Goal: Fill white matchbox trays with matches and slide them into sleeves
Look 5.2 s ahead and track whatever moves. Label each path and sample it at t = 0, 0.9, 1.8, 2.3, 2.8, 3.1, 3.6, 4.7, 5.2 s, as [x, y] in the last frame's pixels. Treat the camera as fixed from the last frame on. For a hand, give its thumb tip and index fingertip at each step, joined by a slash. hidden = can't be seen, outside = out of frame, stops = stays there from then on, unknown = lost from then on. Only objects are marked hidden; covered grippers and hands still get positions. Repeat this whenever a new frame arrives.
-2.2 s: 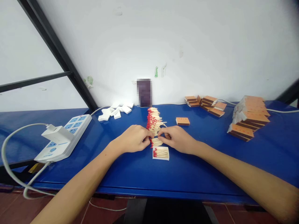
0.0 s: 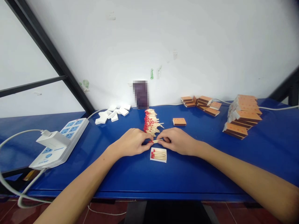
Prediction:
white matchbox tray with matches: [158, 155] [158, 155] [158, 155] [158, 153] [158, 152] [159, 153] [159, 154] [160, 148] [158, 151]
small bunch of red-tipped matches: [156, 141] [156, 140] [159, 150] [157, 150] [158, 150] [158, 151] [158, 152] hidden hidden
left hand: [152, 143]/[152, 144] [153, 142]/[151, 140] [157, 152]/[150, 155] [154, 156]/[153, 149] [156, 159]/[152, 150] [158, 155]/[153, 149] [158, 148]/[152, 149] [157, 143]/[158, 152] unknown
right hand: [160, 142]/[158, 143] [160, 141]/[162, 143] [165, 153]/[166, 158] [164, 153]/[165, 157] [163, 154]/[162, 153] [163, 149]/[166, 153] [163, 149]/[163, 150] [162, 155]/[164, 146] [163, 158]/[162, 149]

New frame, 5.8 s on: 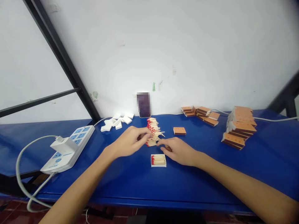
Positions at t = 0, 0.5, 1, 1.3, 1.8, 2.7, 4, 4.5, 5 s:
small bunch of red-tipped matches: hidden hidden [153, 144] [152, 145] [154, 146] [155, 148] stops
left hand: [151, 136]/[150, 144] [147, 145]/[149, 147] [147, 146]/[149, 145] [148, 148]/[149, 146] [149, 149]/[150, 149] [148, 147]/[150, 146] [147, 147]/[148, 148] [150, 148]/[150, 149] [147, 147]/[148, 148]

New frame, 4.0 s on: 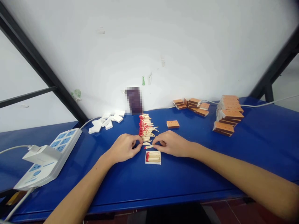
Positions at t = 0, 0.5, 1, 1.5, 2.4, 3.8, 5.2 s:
left hand: [141, 145]/[142, 145] [144, 145]/[144, 146] [140, 145]/[142, 146] [139, 145]/[143, 144] [145, 147]/[144, 147] stops
right hand: [155, 146]/[153, 147] [156, 143]/[149, 142] [156, 144]/[149, 141] [157, 144]/[150, 144] [154, 146]/[151, 146] [154, 146]/[153, 146] [155, 145]/[155, 147]

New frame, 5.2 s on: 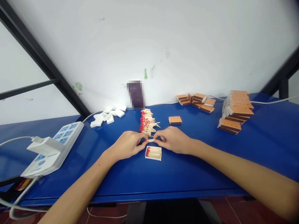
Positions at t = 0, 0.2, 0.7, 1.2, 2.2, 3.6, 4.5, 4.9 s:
white matchbox tray with matches: [153, 153] [153, 153] [153, 153] [153, 153] [153, 153] [154, 151] [151, 147] [153, 147]
orange matchbox sleeve: [175, 120] [175, 120] [175, 120] [175, 120] [175, 120] [171, 144] [164, 146] [164, 144]
small bunch of red-tipped matches: [150, 141] [151, 141] [151, 141] [151, 139] [154, 150] hidden hidden hidden
left hand: [147, 143]/[147, 144] [147, 143]/[147, 144] [148, 142]/[145, 140] [149, 142]/[145, 140] [149, 152]/[148, 151] [154, 160]/[148, 149] stops
right hand: [156, 141]/[156, 143] [156, 141]/[156, 143] [156, 140]/[157, 143] [156, 140]/[156, 141] [159, 155]/[163, 154] [168, 148]/[162, 139] [164, 151]/[157, 143] [164, 151]/[157, 143]

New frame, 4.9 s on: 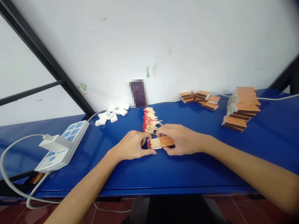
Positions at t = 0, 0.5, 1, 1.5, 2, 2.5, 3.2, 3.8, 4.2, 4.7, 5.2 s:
white matchbox tray with matches: [155, 144] [154, 141] [155, 142] [161, 130] hidden hidden hidden hidden hidden hidden hidden
orange matchbox sleeve: [167, 141] [163, 142] [162, 142] [168, 130] [238, 120] stops
orange matchbox sleeve: [185, 95] [185, 95] [185, 95] [185, 95] [185, 95] [185, 95] [185, 95] [185, 95] [185, 95] [181, 96] [180, 103]
left hand: [157, 154]/[150, 143] [158, 146]/[155, 144] [156, 140]/[159, 135] [126, 120]/[128, 115] [126, 121]/[126, 115] [124, 121]/[123, 115] [125, 121]/[125, 117] [125, 123]/[129, 119] [133, 124]/[135, 123] [143, 129]/[144, 127] [151, 139]/[149, 139]
right hand: [167, 148]/[159, 140] [160, 148]/[154, 139] [160, 147]/[156, 141] [167, 134]/[163, 130] [235, 126]/[233, 118] [232, 124]/[228, 117] [246, 111]/[241, 104] [212, 105]/[208, 97] [179, 105]/[182, 98] [182, 102]/[180, 96] [178, 102]/[176, 99]

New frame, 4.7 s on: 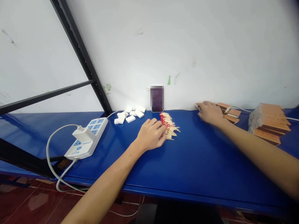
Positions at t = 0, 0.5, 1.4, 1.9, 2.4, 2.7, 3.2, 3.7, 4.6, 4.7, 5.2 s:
empty white matchbox tray: hidden hidden [181, 152] [177, 160] [174, 154] [174, 154] [174, 154] [174, 154] [174, 154] [175, 155] [176, 157]
orange matchbox sleeve: [200, 105] [199, 112] [196, 128] [201, 127] stops
orange matchbox sleeve: hidden [192, 110] [200, 108] stops
left hand: [164, 132]/[163, 130] [172, 142]/[169, 142] [194, 163]/[194, 160] [194, 172]/[187, 161] [159, 126]/[157, 134] [162, 129]/[159, 135] [161, 129]/[159, 135] [161, 130]/[159, 136] [167, 144]/[169, 142] [171, 152]/[172, 146] [169, 140]/[165, 143]
right hand: [199, 111]/[198, 105] [196, 111]/[193, 107] [196, 123]/[192, 121] [179, 132]/[177, 133] [176, 136]/[177, 136] [174, 134]/[174, 135] [176, 134]/[175, 137] [177, 143]/[176, 144] [177, 143]/[173, 141] [178, 143]/[174, 142] [177, 143]/[175, 142]

